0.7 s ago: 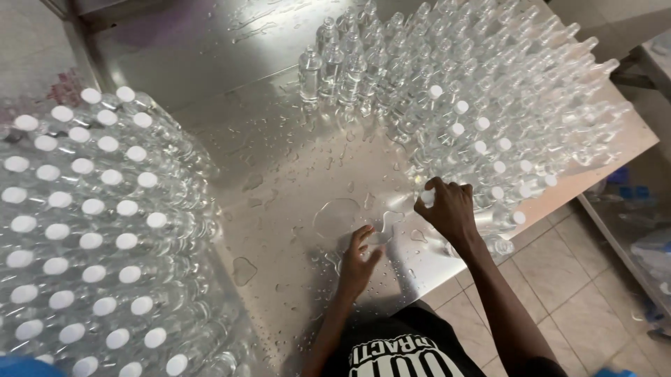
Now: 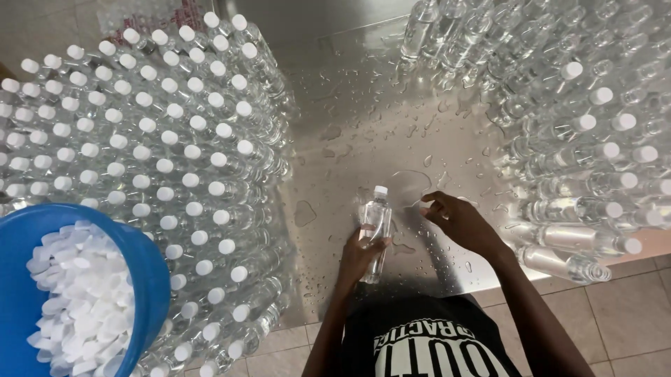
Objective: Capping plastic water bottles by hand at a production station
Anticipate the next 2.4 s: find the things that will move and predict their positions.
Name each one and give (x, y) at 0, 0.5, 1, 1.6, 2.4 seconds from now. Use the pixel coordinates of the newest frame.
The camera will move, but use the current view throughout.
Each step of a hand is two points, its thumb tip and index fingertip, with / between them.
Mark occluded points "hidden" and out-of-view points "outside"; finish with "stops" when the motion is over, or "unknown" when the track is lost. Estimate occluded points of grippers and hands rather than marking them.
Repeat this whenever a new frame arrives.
clear plastic water bottle with white cap: (374, 230) (385, 228) (386, 229) (391, 261) (375, 246)
left hand: (386, 243)/(374, 227) (396, 258)/(385, 230) (379, 247)/(376, 216) (394, 291)/(392, 246) (375, 272)/(373, 241)
right hand: (424, 213)/(422, 200) (404, 196)/(398, 185) (425, 210)/(431, 217) (423, 250)/(424, 233) (403, 226)/(424, 242)

